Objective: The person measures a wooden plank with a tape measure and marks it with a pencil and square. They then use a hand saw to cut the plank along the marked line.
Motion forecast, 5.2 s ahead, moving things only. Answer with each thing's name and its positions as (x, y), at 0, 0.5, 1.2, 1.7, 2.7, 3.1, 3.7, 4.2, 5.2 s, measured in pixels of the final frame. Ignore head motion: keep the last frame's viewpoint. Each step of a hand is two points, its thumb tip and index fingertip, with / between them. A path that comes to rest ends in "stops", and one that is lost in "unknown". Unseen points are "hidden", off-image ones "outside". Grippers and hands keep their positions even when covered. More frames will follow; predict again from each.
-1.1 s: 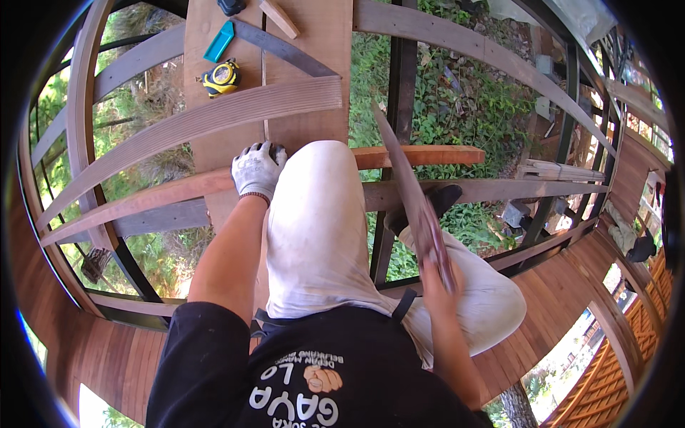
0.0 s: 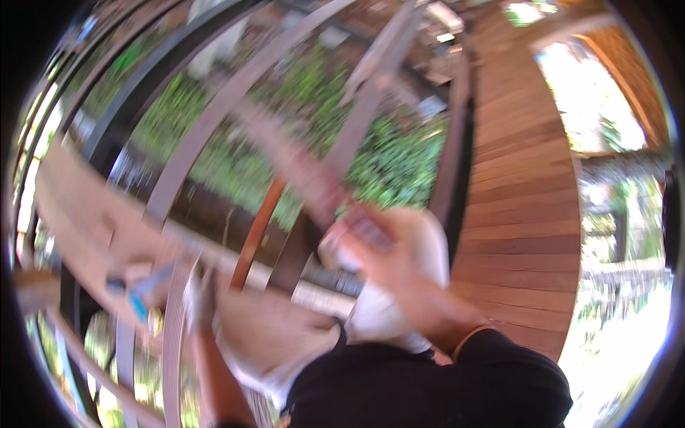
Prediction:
hand saw with reddish-brown handle: (307, 180) (323, 177) (277, 253) (266, 269) (281, 267) (291, 269) (246, 258) (251, 265) (295, 268)
left hand: (205, 275)/(202, 274) (318, 278)/(307, 271) (215, 325)/(207, 321) (206, 316)/(207, 319) (209, 319)/(209, 319) (213, 320)/(212, 321) (212, 315)/(213, 320) (209, 317)/(211, 322) (209, 317)/(207, 316)
right hand: (325, 224)/(329, 216) (365, 222)/(364, 224) (315, 281)/(321, 279) (304, 286)/(308, 285) (322, 283)/(322, 278) (330, 288)/(331, 283) (283, 278)/(285, 272) (288, 280)/(291, 277) (330, 287)/(330, 282)

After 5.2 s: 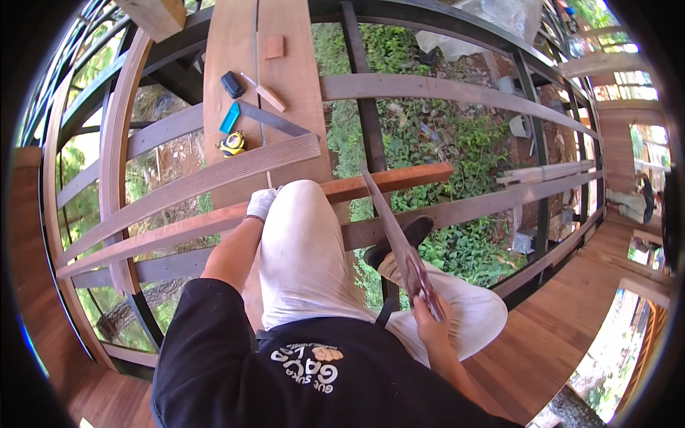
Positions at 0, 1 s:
hand saw with reddish-brown handle: (404, 250) (410, 228)
right hand: (410, 289)/(410, 286) (424, 286)/(424, 286)

